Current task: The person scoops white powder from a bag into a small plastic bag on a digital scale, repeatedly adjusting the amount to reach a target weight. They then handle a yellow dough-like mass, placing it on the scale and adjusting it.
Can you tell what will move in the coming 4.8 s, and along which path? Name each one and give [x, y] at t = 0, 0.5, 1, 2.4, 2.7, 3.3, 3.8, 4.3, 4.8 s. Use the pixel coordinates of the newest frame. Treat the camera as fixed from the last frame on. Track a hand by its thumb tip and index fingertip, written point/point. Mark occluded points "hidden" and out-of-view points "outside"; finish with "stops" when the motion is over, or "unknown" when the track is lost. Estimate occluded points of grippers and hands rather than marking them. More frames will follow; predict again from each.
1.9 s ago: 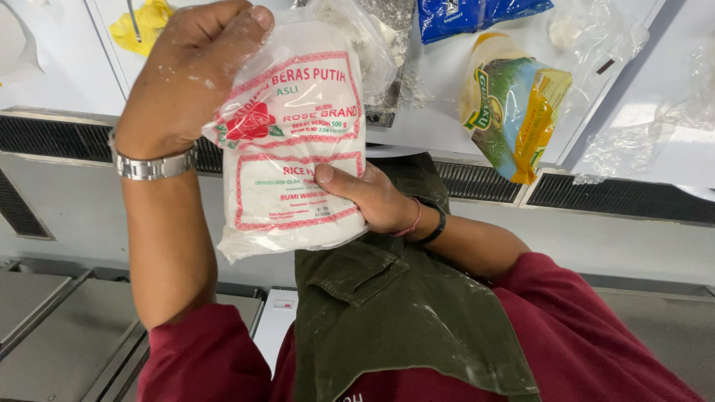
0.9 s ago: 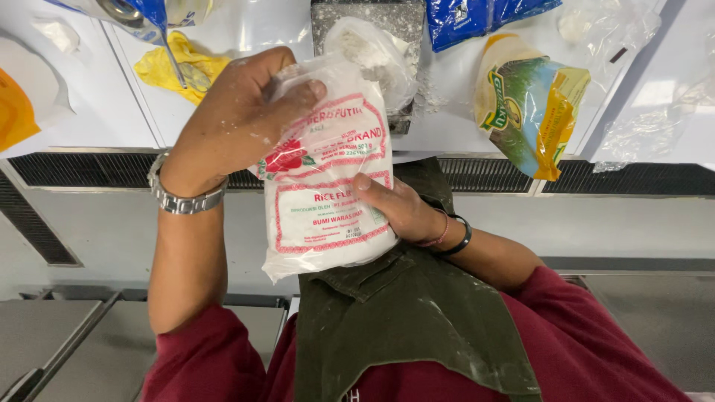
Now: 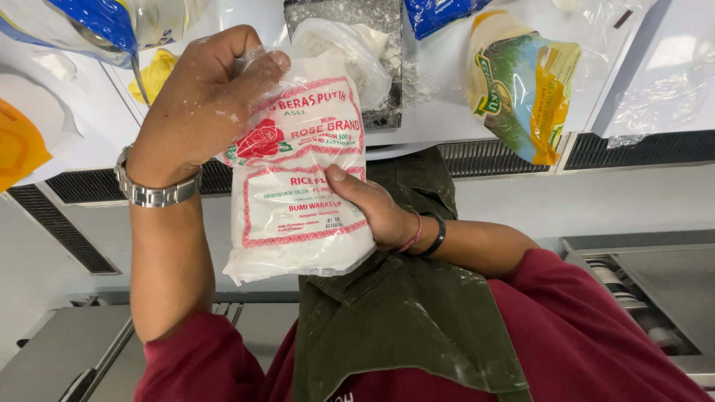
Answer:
Rose Brand rice flour bag: [299, 165] [299, 168] [298, 169] [296, 161] [251, 193] [165, 104] [205, 85] [186, 90] [186, 90]
small clear plastic bag of white powder: [346, 54] [346, 54] [346, 54] [346, 54] [346, 54] [346, 54] [346, 54] [328, 38] [331, 50]
left hand: [281, 62]/[253, 94] [282, 66]/[256, 96] [280, 68]/[252, 97] [266, 97]/[235, 118] [211, 203]/[186, 218] [174, 138]/[169, 160] [201, 100]/[188, 107] [311, 63]/[292, 91] [295, 75]/[285, 97]
right hand: [339, 171]/[304, 178] [335, 175]/[302, 183] [331, 183]/[301, 186] [315, 205]/[293, 186] [282, 212]/[268, 166] [270, 180]/[270, 134] [382, 118]/[385, 108] [360, 39]/[375, 35] [367, 44]/[380, 43]

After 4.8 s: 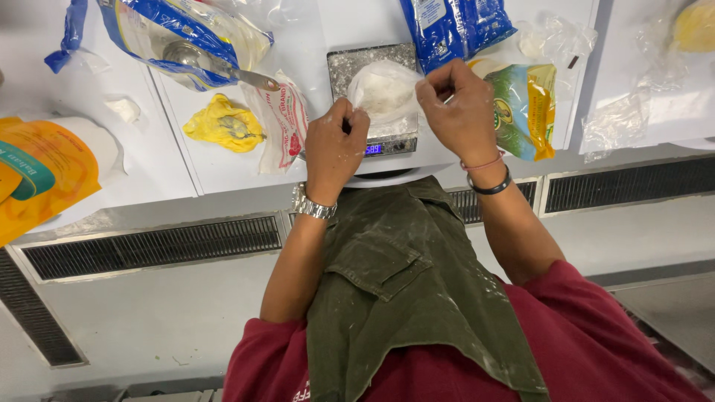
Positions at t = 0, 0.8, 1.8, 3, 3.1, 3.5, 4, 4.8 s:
Rose Brand rice flour bag: [279, 123] [279, 123] [280, 121] [359, 235] [357, 224] [344, 193] stops
left hand: [364, 110]/[352, 127] [358, 120]/[343, 133] [286, 136]/[255, 134] [357, 213]/[341, 222] [352, 178]/[336, 193] [337, 111]/[321, 144] [335, 105]/[326, 139] [342, 111]/[335, 142]
right hand: [420, 86]/[429, 86] [415, 94]/[425, 102] [460, 112]/[467, 100] [387, 281]/[343, 239] [384, 268]/[345, 225] [367, 224]/[342, 216] [369, 211]/[344, 216] [366, 202]/[340, 202]

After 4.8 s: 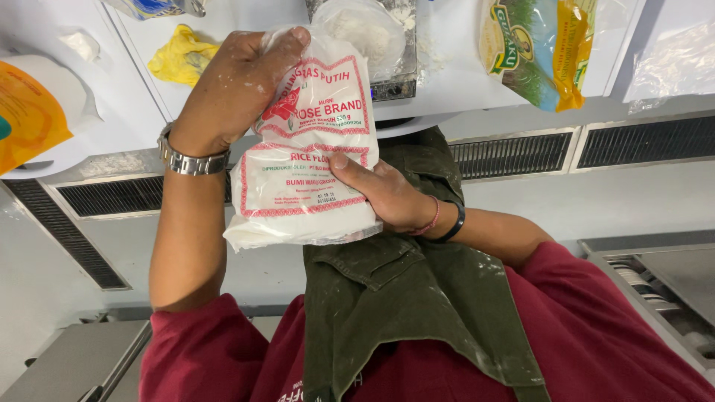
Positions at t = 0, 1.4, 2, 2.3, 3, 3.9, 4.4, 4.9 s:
right hand: [340, 156]/[316, 158] [338, 136]/[308, 145] [337, 139]/[308, 153] [338, 141]/[314, 147] [343, 139]/[318, 150] [350, 134]/[325, 138] [347, 134]/[324, 139] [342, 138]/[318, 145]

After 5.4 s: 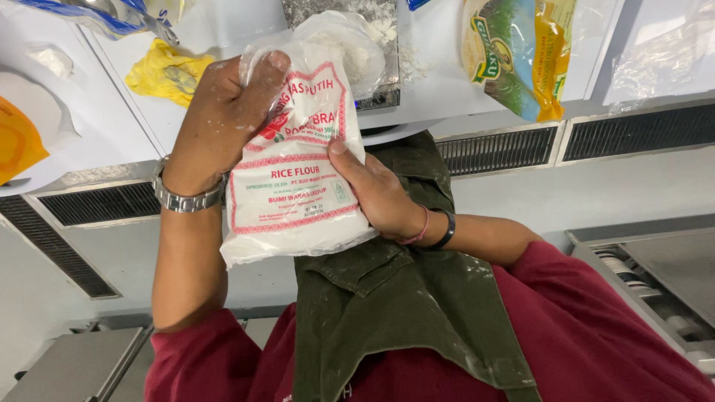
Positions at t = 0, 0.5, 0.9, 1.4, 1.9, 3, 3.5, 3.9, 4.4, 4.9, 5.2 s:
Rose Brand rice flour bag: [295, 154] [292, 158] [292, 157] [292, 158] [292, 156] [300, 152] [296, 152] [289, 156] [297, 151] [282, 164] [255, 179]
left hand: [285, 61]/[285, 104] [281, 67]/[287, 103] [281, 67]/[287, 105] [286, 70]/[289, 105] [276, 75]/[280, 105] [287, 73]/[276, 115] [273, 86]/[267, 120] [262, 110]/[256, 137] [283, 79]/[272, 119] [259, 168]/[245, 172] [234, 212]/[213, 207]
right hand: [338, 148]/[311, 158] [324, 163]/[301, 164] [324, 163]/[298, 166] [334, 156]/[311, 171] [324, 165]/[299, 168] [330, 156]/[315, 177] [328, 167]/[304, 170] [318, 179]/[302, 177] [330, 170]/[320, 183] [311, 178]/[303, 155] [306, 174]/[306, 114]

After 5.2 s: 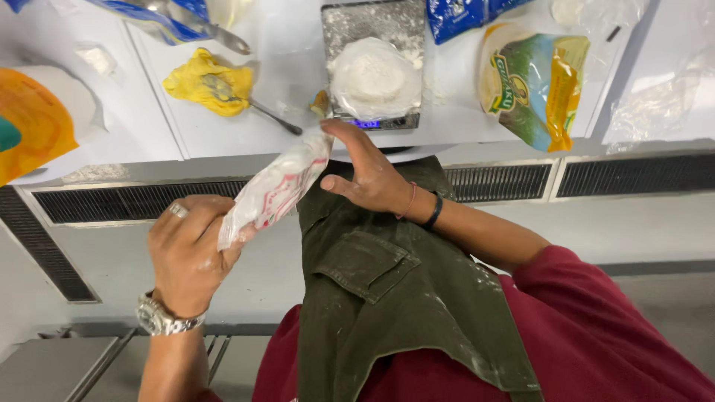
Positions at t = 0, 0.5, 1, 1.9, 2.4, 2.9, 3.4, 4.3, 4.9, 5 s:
Rose Brand rice flour bag: [277, 188] [258, 79] [242, 73] stops
small clear plastic bag of white powder: [374, 78] [374, 78] [374, 78] [380, 77] [383, 77] [379, 79] [380, 88] [359, 68] stops
left hand: [259, 217]/[239, 211] [245, 109]/[225, 109] [228, 117]/[185, 100] [355, 77]/[338, 68] [366, 77]/[346, 61] [357, 60]/[359, 52] [368, 71]/[362, 52] [271, 184]/[273, 176] [206, 138]/[184, 128] [199, 114]/[170, 100]
right hand: [324, 185]/[327, 130] [350, 166]/[350, 135] [426, 127]/[423, 118] [405, 58]/[416, 54] [405, 59]/[415, 42] [413, 57]/[405, 47] [419, 59]/[411, 58] [395, 127]/[413, 108] [437, 122]/[440, 124] [429, 133]/[432, 137]

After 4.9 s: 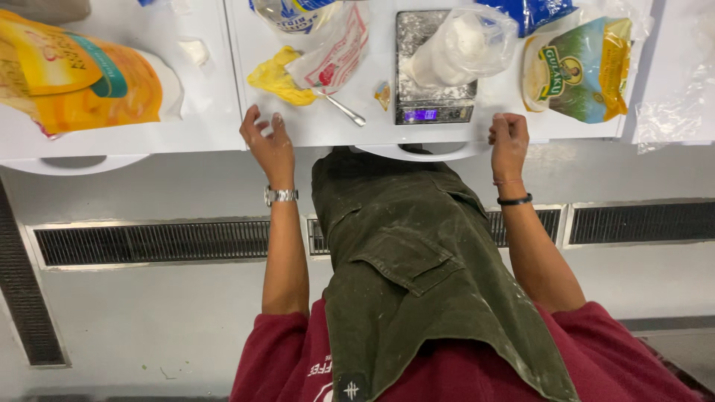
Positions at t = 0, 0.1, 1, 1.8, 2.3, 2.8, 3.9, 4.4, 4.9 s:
plastic wrapper with yellow dough-like mass: [277, 76] [277, 76] [274, 81] [254, 77] [248, 76] [228, 103] [319, 188] [358, 184] [389, 141]
small metal spoon: [337, 105] [337, 105] [292, 89] [293, 67] [266, 62] [269, 47] [387, 117] [409, 115] [434, 88]
left hand: [278, 116]/[258, 104] [275, 93]/[252, 77] [244, 89]/[240, 85] [282, 106]/[265, 85] [260, 105]/[241, 98] [232, 130]/[229, 99] [283, 192]/[299, 173] [317, 167]/[346, 154] [350, 129]/[364, 96]
right hand: [496, 115]/[497, 118] [489, 123]/[491, 128] [313, 107]/[315, 97] [297, 91]/[298, 90] [261, 87]/[272, 82] [259, 102]/[263, 105] [381, 179]/[367, 169] [398, 195]/[391, 188] [413, 160]/[410, 158]

